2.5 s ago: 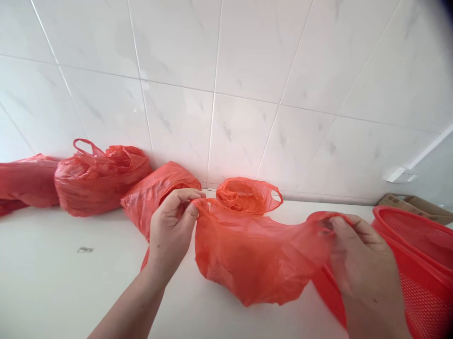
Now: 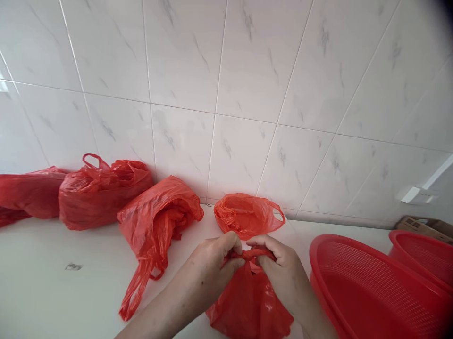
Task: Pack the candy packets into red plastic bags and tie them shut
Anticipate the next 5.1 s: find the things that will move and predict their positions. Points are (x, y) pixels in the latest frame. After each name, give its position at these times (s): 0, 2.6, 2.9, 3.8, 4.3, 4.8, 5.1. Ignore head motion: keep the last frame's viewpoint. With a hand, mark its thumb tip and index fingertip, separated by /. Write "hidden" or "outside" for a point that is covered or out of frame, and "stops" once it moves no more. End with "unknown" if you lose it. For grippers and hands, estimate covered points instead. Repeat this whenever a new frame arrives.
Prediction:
red plastic bag: (249, 301) (238, 310) (238, 313) (232, 299) (120, 317) (65, 306) (25, 298)
left hand: (236, 261)/(237, 264) (238, 310)/(235, 317) (233, 312)/(231, 319) (236, 290)/(240, 299) (139, 292)/(143, 284) unknown
right hand: (260, 257)/(247, 246) (244, 291)/(244, 299) (241, 292)/(242, 306) (237, 286)/(229, 294) (237, 296)/(238, 278) (233, 299)/(232, 280) (235, 288)/(236, 268)

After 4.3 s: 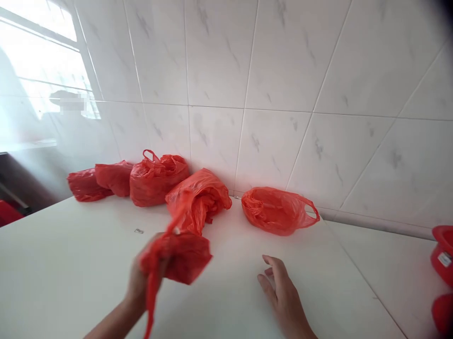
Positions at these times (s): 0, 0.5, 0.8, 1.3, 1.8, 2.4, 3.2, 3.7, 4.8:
red plastic bag: (178, 257) (146, 241) (126, 231) stops
red plastic bag: (273, 210) (273, 210) (273, 210) (275, 211) (276, 216) (279, 267) (292, 286) (268, 285) (276, 284)
right hand: (264, 277)/(265, 262) (260, 279)/(259, 262) (262, 271)/(264, 253) (264, 224)/(266, 214) (298, 231)/(294, 230) (305, 260)/(298, 268) (306, 290)/(301, 289) (307, 311)/(296, 274) (307, 301)/(292, 273)

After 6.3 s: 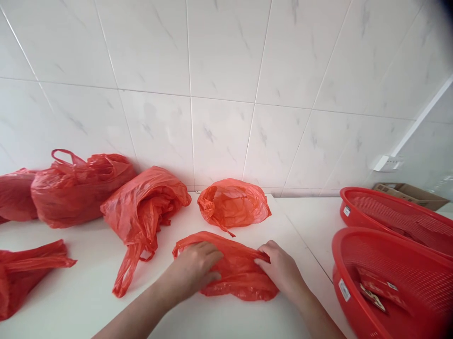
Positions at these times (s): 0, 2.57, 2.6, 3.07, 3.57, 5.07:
red plastic bag: (232, 268) (223, 264) (223, 265) (227, 268) (231, 269) (235, 272)
handful of red candy packets: (377, 291) (377, 291) (377, 291) (325, 262) (329, 247) (221, 274)
left hand: (218, 279)/(227, 267) (186, 251)/(188, 251) (187, 251)/(188, 251) (189, 249)/(191, 252) (189, 248)/(192, 253) (191, 248)/(198, 249)

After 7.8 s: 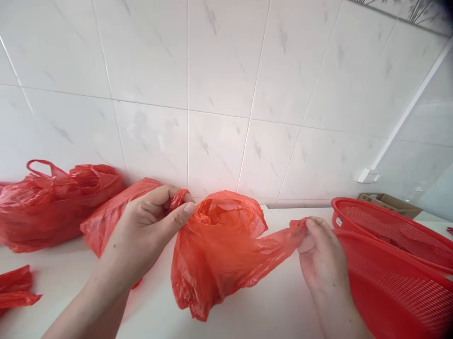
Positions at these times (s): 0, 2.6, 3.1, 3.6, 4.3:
red plastic bag: (221, 264) (250, 232) (243, 249) (237, 267) (238, 291)
right hand: (306, 218)/(304, 223) (254, 228)/(237, 228) (253, 229)/(241, 231) (248, 230)/(231, 228) (231, 248)/(230, 251)

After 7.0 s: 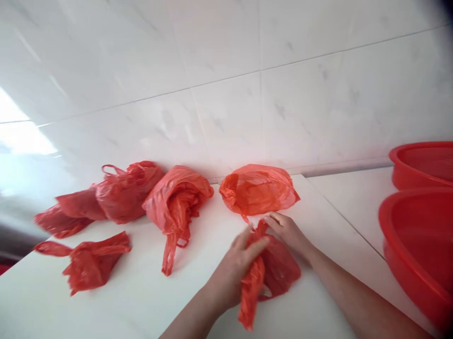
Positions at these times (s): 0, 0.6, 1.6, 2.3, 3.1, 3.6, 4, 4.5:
red plastic bag: (269, 266) hidden (104, 279) stops
red plastic bag: (258, 190) (258, 190) (264, 201) (267, 267) (255, 234) (274, 241) (265, 270) (253, 261)
right hand: (266, 216)/(263, 223) (267, 218)/(262, 219) (278, 198)/(277, 203) (290, 213)/(282, 214) (271, 221)/(269, 223) (288, 215)/(291, 218) (296, 235)/(290, 217) (280, 298)/(270, 275)

